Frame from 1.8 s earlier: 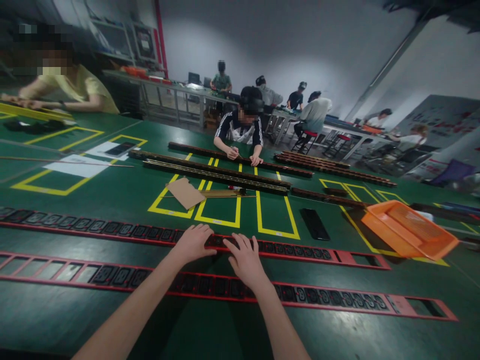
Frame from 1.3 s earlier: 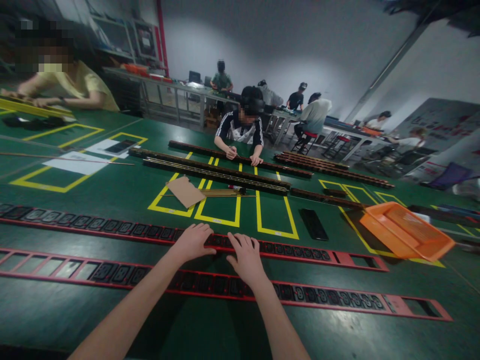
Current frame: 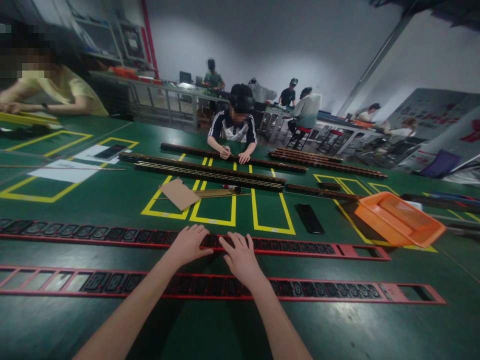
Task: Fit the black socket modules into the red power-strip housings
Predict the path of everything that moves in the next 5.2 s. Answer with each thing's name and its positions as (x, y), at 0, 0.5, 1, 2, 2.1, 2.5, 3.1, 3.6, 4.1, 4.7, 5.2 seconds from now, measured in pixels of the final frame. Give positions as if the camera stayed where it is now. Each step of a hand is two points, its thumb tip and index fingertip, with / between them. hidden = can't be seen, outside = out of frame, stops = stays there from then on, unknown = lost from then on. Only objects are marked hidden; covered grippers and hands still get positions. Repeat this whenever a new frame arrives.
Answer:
right hand: (226, 256)/(220, 239) (226, 255)/(219, 239) (227, 255)/(219, 239) (224, 255)/(223, 238) (225, 254)/(223, 237) (238, 250)/(232, 232) (228, 252)/(224, 238) (231, 249)/(224, 242) stops

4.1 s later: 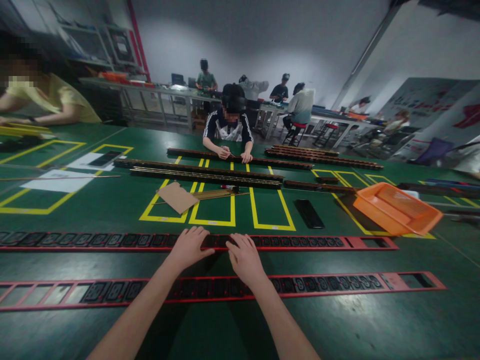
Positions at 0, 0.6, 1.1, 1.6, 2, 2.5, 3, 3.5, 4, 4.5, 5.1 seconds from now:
red power-strip housing filled with black sockets: (169, 241) (169, 241) (169, 242) (170, 242) (176, 246) (175, 244) (175, 243) (174, 242) (176, 242) (175, 243) (179, 247)
right hand: (233, 250)/(225, 243) (233, 250)/(225, 243) (232, 249)/(225, 244) (230, 254)/(226, 242) (227, 256)/(224, 239) (237, 250)/(232, 235) (231, 252)/(225, 243) (231, 251)/(225, 244) (232, 251)/(224, 244) (231, 251)/(225, 244) (225, 257)/(226, 238)

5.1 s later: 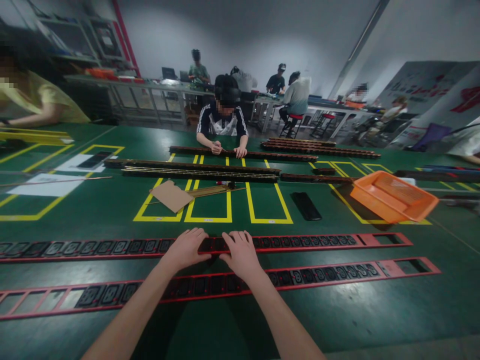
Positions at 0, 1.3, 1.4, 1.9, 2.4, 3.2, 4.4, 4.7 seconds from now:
red power-strip housing filled with black sockets: (175, 246) (190, 240) (189, 240) (189, 240) (190, 240) (193, 239) (196, 241) (202, 237)
left hand: (209, 254)/(208, 242) (209, 247)/(204, 235) (209, 248)/(204, 236) (209, 248)/(204, 236) (209, 247)/(204, 236) (208, 248)/(205, 236) (212, 254)/(210, 237) (208, 248)/(202, 234)
right hand: (222, 254)/(222, 235) (229, 248)/(221, 241) (228, 248)/(221, 241) (229, 248)/(221, 242) (229, 247)/(221, 242) (229, 246)/(222, 241) (234, 247)/(224, 232) (242, 244)/(234, 228)

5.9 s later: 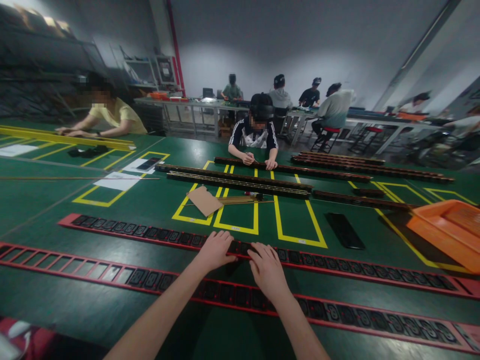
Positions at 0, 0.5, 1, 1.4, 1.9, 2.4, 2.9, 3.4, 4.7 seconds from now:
red power-strip housing filled with black sockets: (229, 246) (230, 245) (230, 245) (229, 245) (227, 252) (238, 249) stops
right hand: (255, 259)/(247, 252) (255, 259)/(246, 252) (254, 260)/(246, 252) (255, 260)/(247, 251) (249, 262)/(248, 247) (263, 259)/(260, 242) (257, 260)/(250, 251) stops

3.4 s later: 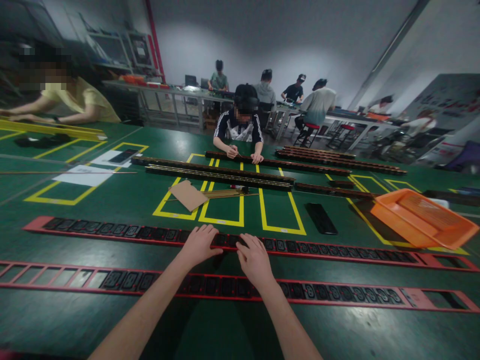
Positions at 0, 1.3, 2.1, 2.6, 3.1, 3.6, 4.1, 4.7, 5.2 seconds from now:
red power-strip housing filled with black sockets: (224, 241) (221, 240) (219, 245) (215, 248) (233, 242) stops
left hand: (220, 250)/(218, 236) (220, 250)/(218, 237) (218, 253)/(217, 242) (222, 259)/(220, 247) (224, 249)/(221, 237) stops
right hand: (241, 250)/(235, 244) (241, 249)/(235, 244) (238, 253)/(233, 239) (236, 256)/(232, 240) (250, 250)/(242, 235) (244, 248)/(236, 244) (243, 248)/(237, 244) (244, 248)/(237, 244) (238, 253)/(230, 244)

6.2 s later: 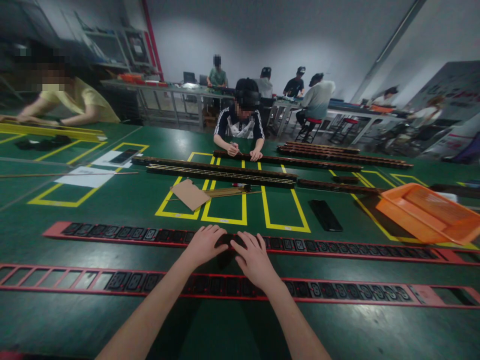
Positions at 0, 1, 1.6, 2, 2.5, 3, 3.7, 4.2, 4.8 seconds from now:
right hand: (240, 256)/(231, 244) (238, 256)/(230, 243) (241, 252)/(240, 232) (236, 256)/(241, 240) (251, 250)/(253, 230) (245, 248)/(241, 244) stops

